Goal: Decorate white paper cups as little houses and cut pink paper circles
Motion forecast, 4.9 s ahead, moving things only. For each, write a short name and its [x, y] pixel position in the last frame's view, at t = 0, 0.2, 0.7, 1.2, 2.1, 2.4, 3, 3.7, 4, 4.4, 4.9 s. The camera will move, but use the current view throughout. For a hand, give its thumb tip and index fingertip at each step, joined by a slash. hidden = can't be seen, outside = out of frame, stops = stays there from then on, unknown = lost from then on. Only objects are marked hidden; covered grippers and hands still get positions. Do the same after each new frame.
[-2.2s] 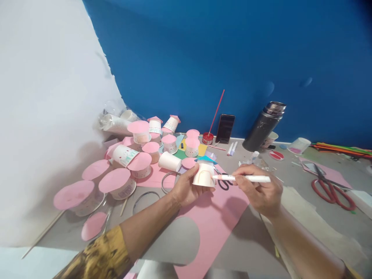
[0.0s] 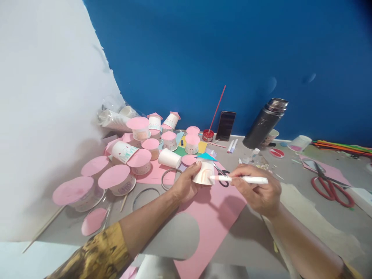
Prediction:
white marker with pink tip: [239, 179] [238, 180] [240, 176] [239, 181] [234, 183] [232, 184] [239, 176] [238, 175] [238, 176] [237, 180] [236, 181]
right hand: [234, 176]/[231, 180] [234, 176]/[232, 180] [235, 175]/[233, 179] [233, 177]/[231, 181] [228, 179]/[227, 183] [227, 180]/[224, 185] [232, 173]/[230, 179] [234, 173]/[231, 178] [233, 173]/[231, 178] [233, 175]/[232, 182] [232, 177]/[230, 183]

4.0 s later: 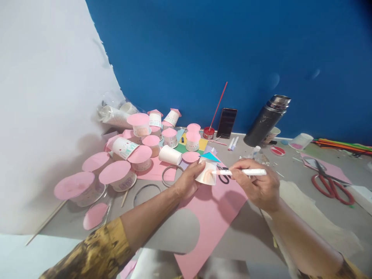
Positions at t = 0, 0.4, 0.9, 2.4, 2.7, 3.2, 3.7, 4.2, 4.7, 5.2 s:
white paper cup house with blue roof: [208, 171] [205, 169] [205, 168] [204, 167] [204, 166] [202, 164] [206, 168] stops
white marker with pink tip: [239, 172] [239, 176] [237, 177] [238, 172] [242, 163] [246, 158] [242, 165] [240, 166] stops
left hand: [206, 160]/[211, 164] [201, 157]/[207, 163] [200, 157]/[208, 163] [200, 156]/[206, 162] [199, 156]/[210, 162] [193, 154]/[209, 161] [198, 155]/[213, 162] stops
right hand: [234, 169]/[232, 174] [234, 171]/[233, 178] [234, 173]/[231, 179] [234, 173]/[231, 176] [239, 163]/[234, 165] [242, 157]/[240, 160] [237, 163]/[235, 166] [234, 164]/[233, 165] [234, 164]/[233, 165] [234, 166]/[233, 169]

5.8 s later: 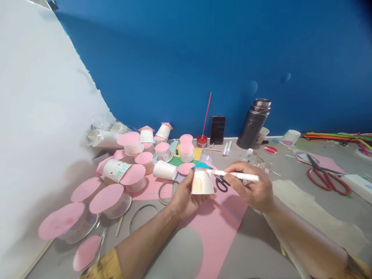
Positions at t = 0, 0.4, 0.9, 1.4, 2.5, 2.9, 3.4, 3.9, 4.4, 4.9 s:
white marker with pink tip: [232, 175] [233, 178] [233, 176] [232, 175] [234, 174] [235, 175] [236, 177] [236, 180] stops
right hand: [228, 174]/[227, 175] [229, 177]/[226, 179] [228, 175]/[226, 175] [227, 174]/[225, 175] [229, 173]/[228, 174] [228, 173]/[228, 174] [229, 175]/[229, 176] [231, 176]/[230, 179] [229, 183]/[228, 184] [233, 179]/[230, 182]

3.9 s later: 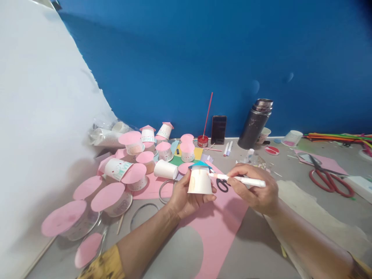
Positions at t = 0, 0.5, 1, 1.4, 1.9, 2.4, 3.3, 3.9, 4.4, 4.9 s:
white marker with pink tip: [237, 180] [237, 184] [239, 182] [241, 180] [240, 181] [239, 181] [241, 179] [239, 182] [242, 176] [243, 171]
left hand: [190, 168]/[210, 174] [192, 167]/[211, 174] [191, 167]/[211, 173] [190, 167]/[210, 175] [191, 167]/[211, 173] [194, 168]/[210, 175] [193, 168]/[210, 177] [193, 167]/[211, 174] [196, 170]/[211, 175] [207, 181]/[209, 173]
right hand: [231, 176]/[230, 179] [230, 183]/[228, 184] [233, 179]/[231, 182] [235, 176]/[234, 180] [235, 177]/[233, 181] [234, 179]/[231, 181] [235, 175]/[234, 179] [235, 179]/[232, 183] [237, 172]/[235, 177] [238, 168]/[237, 172]

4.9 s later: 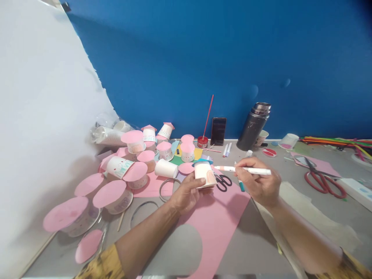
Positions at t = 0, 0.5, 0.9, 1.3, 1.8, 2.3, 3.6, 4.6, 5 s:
white marker with pink tip: [242, 170] [234, 174] [233, 175] [233, 174] [233, 175] [232, 175] [233, 175] stops
left hand: [207, 180]/[209, 172] [214, 184]/[214, 174] [213, 185]/[211, 175] [214, 184]/[212, 175] [213, 185]/[211, 176] [213, 185]/[210, 178] [214, 185]/[212, 178] [210, 185]/[213, 181] [210, 185]/[213, 180]
right hand: [238, 167]/[237, 171] [229, 172]/[228, 174] [227, 172]/[226, 174] [227, 173]/[225, 174] [227, 173]/[226, 174] [227, 173]/[226, 176] [227, 173]/[226, 175] [231, 171]/[229, 174] [231, 171]/[229, 174]

